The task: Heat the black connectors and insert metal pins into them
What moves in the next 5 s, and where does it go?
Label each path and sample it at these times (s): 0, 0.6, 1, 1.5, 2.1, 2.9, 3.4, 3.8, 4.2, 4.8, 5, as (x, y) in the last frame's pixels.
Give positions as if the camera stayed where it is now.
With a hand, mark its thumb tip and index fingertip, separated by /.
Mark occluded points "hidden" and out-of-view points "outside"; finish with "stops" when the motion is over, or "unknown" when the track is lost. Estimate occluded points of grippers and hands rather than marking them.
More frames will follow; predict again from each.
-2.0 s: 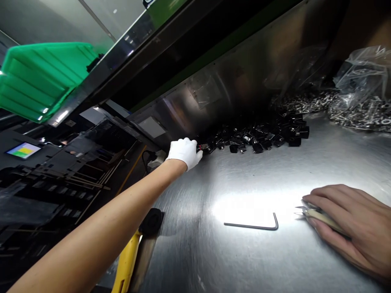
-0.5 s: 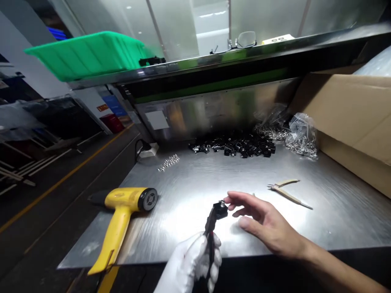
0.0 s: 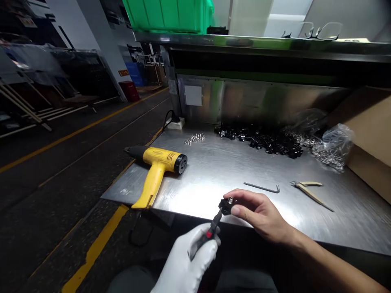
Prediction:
red and black handled cutting pliers: (212, 230) (214, 232) (217, 223) (222, 223) (224, 224) (224, 226) (225, 232) (224, 233) (223, 229) stops
black plastic connector: (227, 205) (221, 205) (227, 210) (235, 195) (234, 202) (232, 203) (234, 207) (233, 207) stops
left hand: (218, 241)/(222, 239) (218, 235)/(223, 238) (216, 221)/(229, 233) (228, 226)/(234, 222) (229, 226)/(236, 224) (230, 235)/(238, 228) (231, 238)/(239, 246) (231, 241)/(236, 248) (231, 242)/(235, 233) (230, 235)/(235, 232) (232, 231)/(235, 236)
right hand: (231, 211)/(224, 199) (224, 214)/(220, 200) (233, 216)/(230, 207) (240, 197)/(233, 187) (240, 202)/(231, 194) (238, 205)/(230, 196) (240, 209)/(231, 200) (238, 208)/(229, 200) stops

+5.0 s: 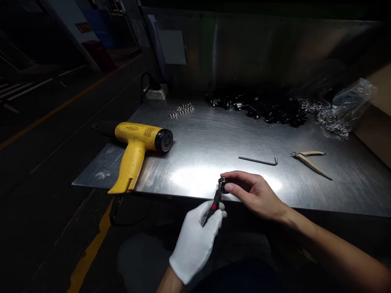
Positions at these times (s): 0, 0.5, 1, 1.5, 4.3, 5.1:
red and black handled cutting pliers: (214, 206) (215, 208) (185, 226) (58, 262) (158, 169) (158, 170)
black plastic connector: (222, 185) (222, 185) (195, 195) (62, 216) (169, 153) (169, 153)
yellow heat gun: (138, 136) (138, 136) (138, 136) (131, 139) (256, 139) (256, 138)
left hand: (223, 209)/(227, 213) (221, 210)/(226, 214) (190, 213)/(192, 219) (82, 254)/(102, 258) (160, 169)/(159, 161) (160, 169)/(159, 161)
right hand: (226, 187)/(220, 178) (227, 191)/(219, 179) (221, 185)/(213, 176) (125, 161)/(138, 157) (261, 165)/(255, 171) (261, 166)/(255, 172)

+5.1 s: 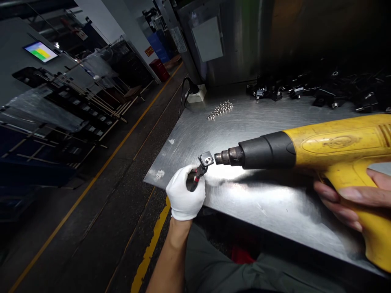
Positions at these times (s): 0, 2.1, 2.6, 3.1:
yellow heat gun: (335, 146) hidden (345, 142) hidden

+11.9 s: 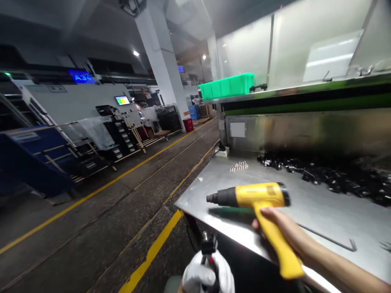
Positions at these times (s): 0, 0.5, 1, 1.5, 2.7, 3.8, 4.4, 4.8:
red and black handled cutting pliers: (208, 262) (231, 238) (248, 221) (261, 208) (263, 215) (266, 217) (270, 223) (271, 225)
black plastic connector: (209, 244) (235, 226) (256, 212) (272, 201) (278, 216) (280, 216) (283, 219) (284, 219)
yellow heat gun: (258, 196) (233, 183) (212, 173) stops
metal hex key: (327, 238) (327, 238) (327, 238) (315, 213) (306, 226) (307, 227) (309, 232) (310, 234)

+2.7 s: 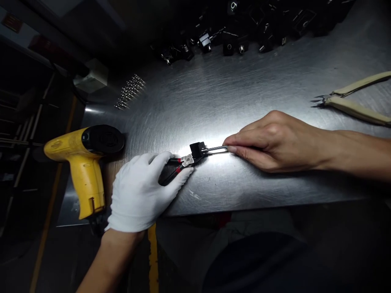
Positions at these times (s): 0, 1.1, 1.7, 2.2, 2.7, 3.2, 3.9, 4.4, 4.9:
red and black handled cutting pliers: (177, 166) (181, 166) (187, 172) (188, 175) (191, 177) (195, 178) (197, 178) (194, 179) (194, 175)
black plastic connector: (198, 151) (200, 151) (202, 154) (203, 154) (204, 155) (206, 155) (207, 156) (209, 160) (213, 159)
metal hex key: (227, 148) (229, 149) (232, 154) (233, 156) (235, 156) (237, 154) (241, 154) hidden hidden
left hand: (187, 170)/(173, 162) (189, 173)/(174, 171) (196, 180)/(175, 186) (198, 181)/(178, 191) (203, 181)/(181, 191) (209, 182)/(183, 190) (210, 181)/(188, 193) (203, 186)/(182, 191) (201, 182)/(180, 180)
right hand: (236, 151)/(235, 159) (236, 154)/(236, 160) (238, 161)/(235, 162) (244, 161)/(247, 167) (244, 162)/(244, 165) (244, 161)/(240, 160) (248, 161)/(247, 163) unknown

